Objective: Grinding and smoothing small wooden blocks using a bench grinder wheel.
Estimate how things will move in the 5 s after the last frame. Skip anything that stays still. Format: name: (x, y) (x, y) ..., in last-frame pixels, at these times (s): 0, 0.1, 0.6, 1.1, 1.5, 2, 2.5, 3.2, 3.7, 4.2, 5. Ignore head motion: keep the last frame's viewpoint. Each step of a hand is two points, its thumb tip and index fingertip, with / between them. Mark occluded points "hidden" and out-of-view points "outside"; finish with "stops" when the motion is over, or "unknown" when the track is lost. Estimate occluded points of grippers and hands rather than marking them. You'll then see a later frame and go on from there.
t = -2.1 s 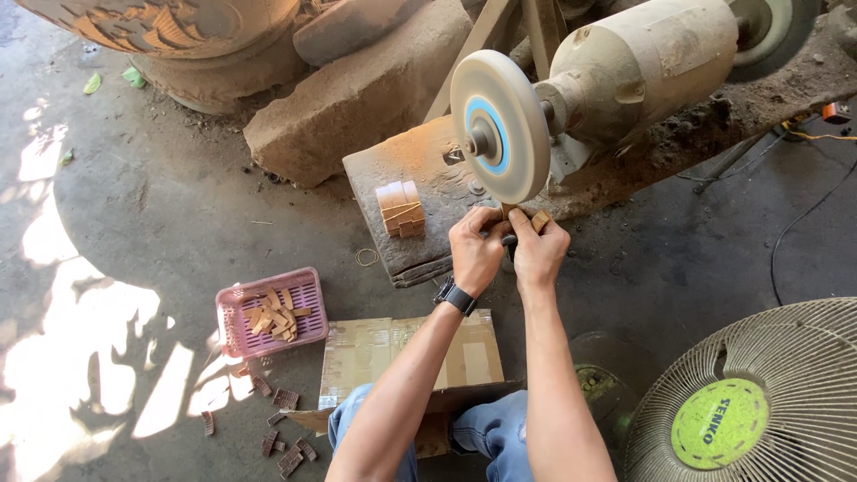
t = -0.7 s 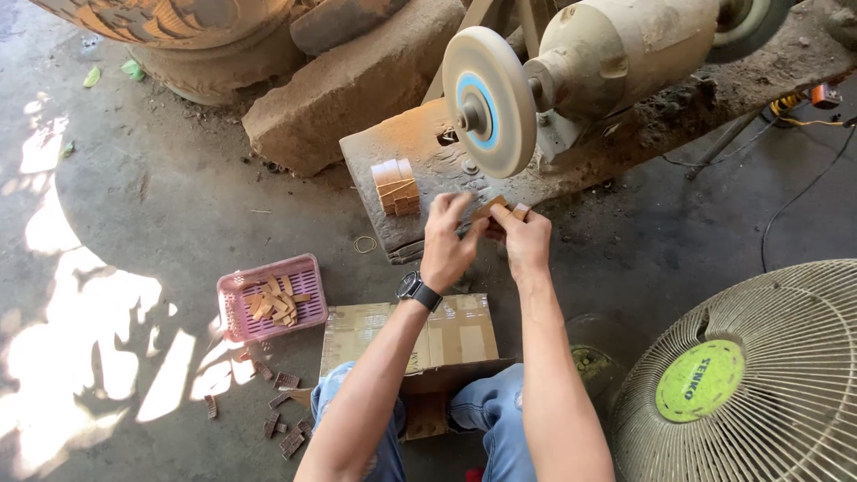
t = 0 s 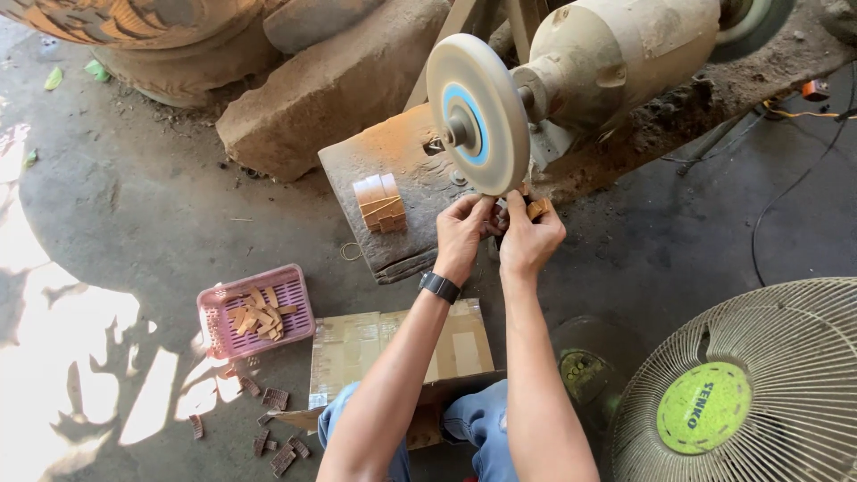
small curved wooden block: (499, 199) (501, 200) (484, 199) (487, 199) (491, 199) (491, 197) (484, 205) (506, 198) (481, 199) (484, 195) (497, 196)
handful of short wooden blocks: (537, 209) (538, 210) (519, 205) (524, 203) (532, 202) (526, 205) (513, 209) (543, 209) (520, 206) (520, 202) (536, 205)
left hand: (487, 196)/(495, 200) (489, 198)/(495, 203) (475, 212)/(465, 205) (483, 208)/(476, 213) (492, 199)/(489, 205) (485, 204)/(484, 209) (481, 224)/(460, 207) (489, 196)/(492, 199) (473, 210)/(466, 201) (486, 200)/(477, 204) (499, 202)/(491, 204)
right hand: (512, 188)/(515, 187) (513, 189)/(515, 186) (497, 200)/(497, 203) (504, 203)/(498, 200) (511, 195)/(504, 191) (504, 200)/(497, 192) (489, 207)/(489, 203) (519, 190)/(518, 194) (497, 198)/(494, 199) (498, 196)/(492, 189) (511, 198)/(505, 184)

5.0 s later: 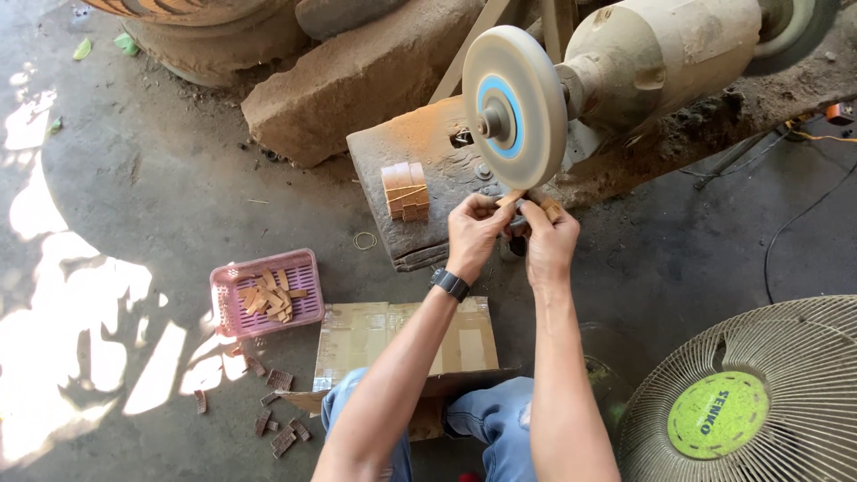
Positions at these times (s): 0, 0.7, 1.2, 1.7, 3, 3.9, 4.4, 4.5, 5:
rubber-banded bundle of wooden blocks: (406, 191) (406, 191) (406, 191) (406, 191) (436, 259) (423, 362) (436, 398) (434, 389) (415, 383)
small curved wooden block: (509, 198) (500, 199) (462, 242) hidden hidden hidden hidden hidden hidden
handful of short wooden blocks: (549, 209) (540, 210) (474, 233) (341, 290) hidden hidden hidden hidden hidden
left hand: (510, 204)/(501, 206) (500, 207)/(489, 210) (458, 273)/(445, 262) (310, 271)/(338, 264) (391, 281)/(390, 255) (434, 353)/(427, 292) (426, 344)/(445, 313) (420, 336)/(449, 315) (396, 332)/(427, 322)
right hand: (524, 201)/(518, 187) (516, 205)/(512, 197) (458, 230)/(459, 232) (352, 277)/(371, 239) (482, 228)/(451, 222) (435, 361)/(440, 296) (458, 329)/(454, 294) (447, 308)/(447, 311) (443, 242)/(452, 273)

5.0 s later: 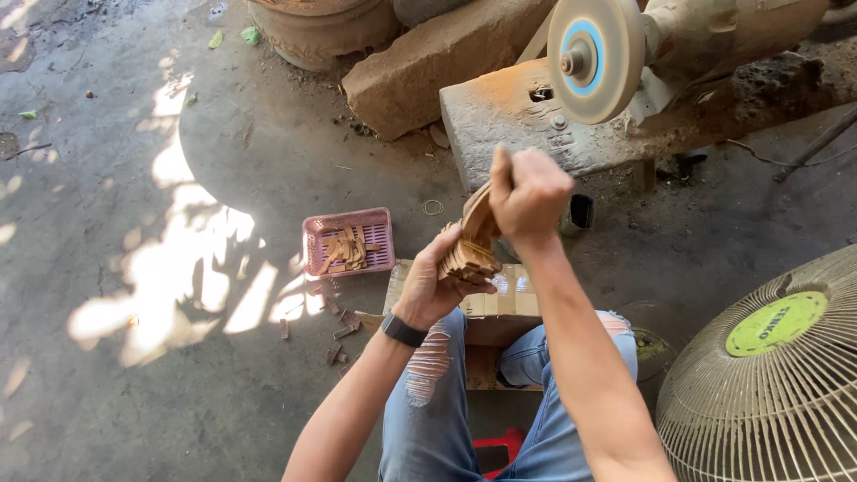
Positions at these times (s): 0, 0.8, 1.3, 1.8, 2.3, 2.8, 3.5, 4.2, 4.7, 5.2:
rubber-banded bundle of wooden blocks: (469, 260) (483, 107) (473, 109) stops
handful of curved wooden blocks: (478, 212) (529, 248) (506, 257) (531, 239) (557, 220) (512, 216) (520, 191) (523, 164) stops
small curved wooden block: hidden hidden hidden hidden hidden hidden (590, 174) (552, 155) (550, 147) (547, 145)
left hand: (453, 229)/(480, 230) (500, 127)/(473, 77) (525, 287)/(536, 281) (583, 286)/(600, 262) (495, 191)/(477, 148) (506, 220)/(523, 217) (530, 179)/(535, 176) (550, 172)/(546, 164) (546, 163)/(537, 160) (542, 163)/(537, 159)
right hand: (503, 146)/(507, 181) (565, 193)/(555, 226) (502, 209)/(523, 235) (613, 280)/(602, 294) (552, 234)/(547, 224) (521, 221)/(536, 220) (594, 167)/(586, 171) (556, 160)/(556, 155) (552, 154)/(552, 149) (548, 152)/(549, 146)

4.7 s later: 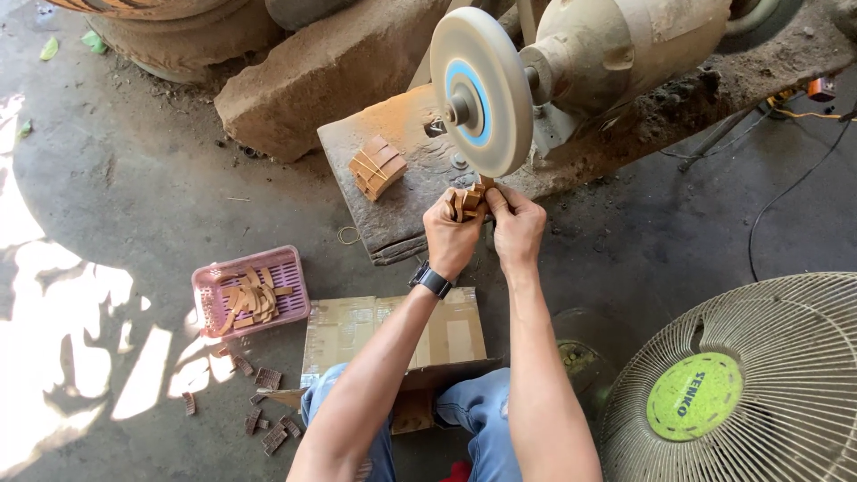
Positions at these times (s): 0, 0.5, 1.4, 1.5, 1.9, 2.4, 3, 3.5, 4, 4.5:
handful of curved wooden blocks: (465, 201) (462, 204) (467, 204) (468, 203) (471, 204) (473, 206) (473, 204) (471, 207) (435, 224) (443, 208)
small curved wooden block: (486, 183) (483, 183) (489, 184) (489, 183) (490, 184) (494, 186) (493, 184) (491, 186) (512, 208) (501, 188)
left hand: (484, 204)/(474, 202) (480, 205)/(474, 203) (487, 205)/(479, 203) (487, 205)/(479, 204) (489, 204)/(481, 205) (491, 205)/(485, 203) (492, 204)/(485, 204) (492, 210)/(485, 205) (456, 205)/(460, 202) (475, 201)/(473, 200)
right hand: (490, 190)/(489, 182) (485, 189)/(485, 180) (492, 188)/(494, 180) (493, 189)/(495, 180) (495, 189)/(498, 182) (499, 190)/(500, 182) (498, 188)/(501, 181) (499, 191)/(495, 187) (513, 196)/(501, 198) (508, 192)/(505, 186)

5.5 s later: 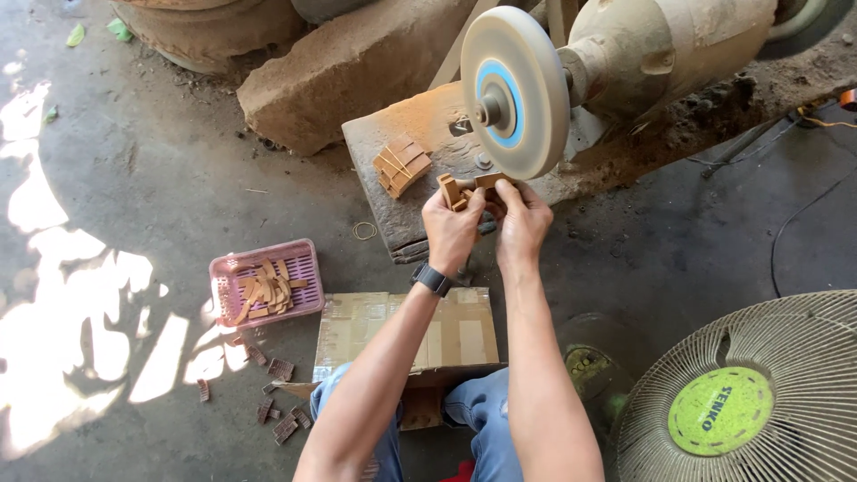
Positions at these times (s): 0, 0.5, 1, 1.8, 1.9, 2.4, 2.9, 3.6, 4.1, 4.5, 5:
handful of curved wooden blocks: (453, 194) (475, 192) (472, 195) (476, 195) (474, 204) (477, 197) (463, 183) (472, 190) (468, 190) (466, 195) (472, 199)
small curved wooden block: (491, 181) (515, 187) (509, 188) (514, 184) (517, 183) (523, 196) (501, 175) (508, 187) (500, 187) (506, 185) (514, 189)
left hand: (482, 189)/(478, 186) (509, 190)/(503, 196) (505, 193)/(498, 196) (509, 196)/(501, 196) (505, 205)/(497, 203) (507, 199)/(506, 199) (494, 179)/(493, 178) (506, 186)/(501, 190) (502, 190)/(495, 188) (501, 197)/(494, 194) (507, 205)/(498, 201)
right hand: (507, 181)/(505, 174) (523, 189)/(517, 174) (517, 195)/(515, 176) (520, 192)/(519, 178) (516, 193)/(514, 184) (527, 197)/(528, 179) (521, 173)/(517, 169) (521, 186)/(518, 170) (520, 190)/(515, 171) (522, 194)/(520, 175) (530, 194)/(524, 182)

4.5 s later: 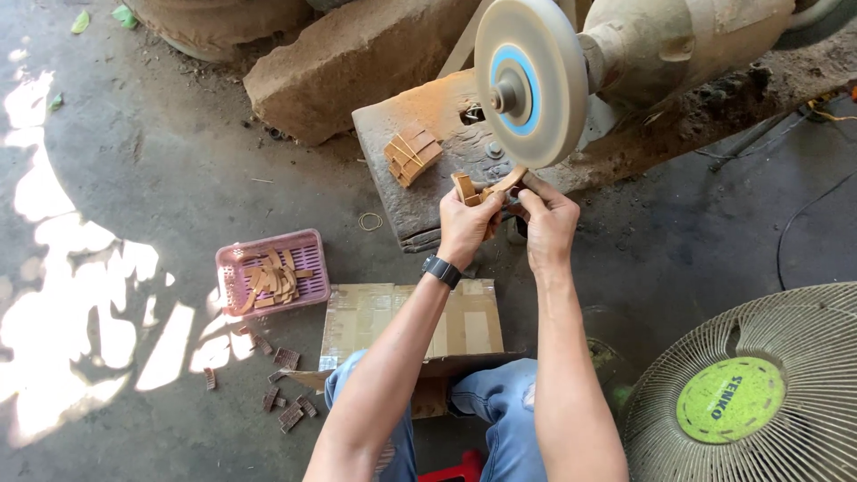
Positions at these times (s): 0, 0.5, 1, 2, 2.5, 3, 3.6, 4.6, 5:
handful of curved wooden blocks: (467, 190) (473, 195) (479, 207) (488, 196) stops
small curved wooden block: (508, 181) (515, 184) (529, 213) (549, 196) (542, 191) (535, 191) (535, 190) (541, 190) (542, 192)
left hand: (502, 192)/(496, 189) (508, 200)/(500, 196) (494, 196)/(499, 217) (516, 205)/(509, 195) (513, 191)/(509, 187) stops
right hand: (523, 190)/(521, 170) (531, 189)/(526, 177) (503, 213)/(498, 214) (523, 184)/(519, 184) (517, 180)/(516, 173) (512, 178)/(510, 175) (513, 178)/(512, 176) stops

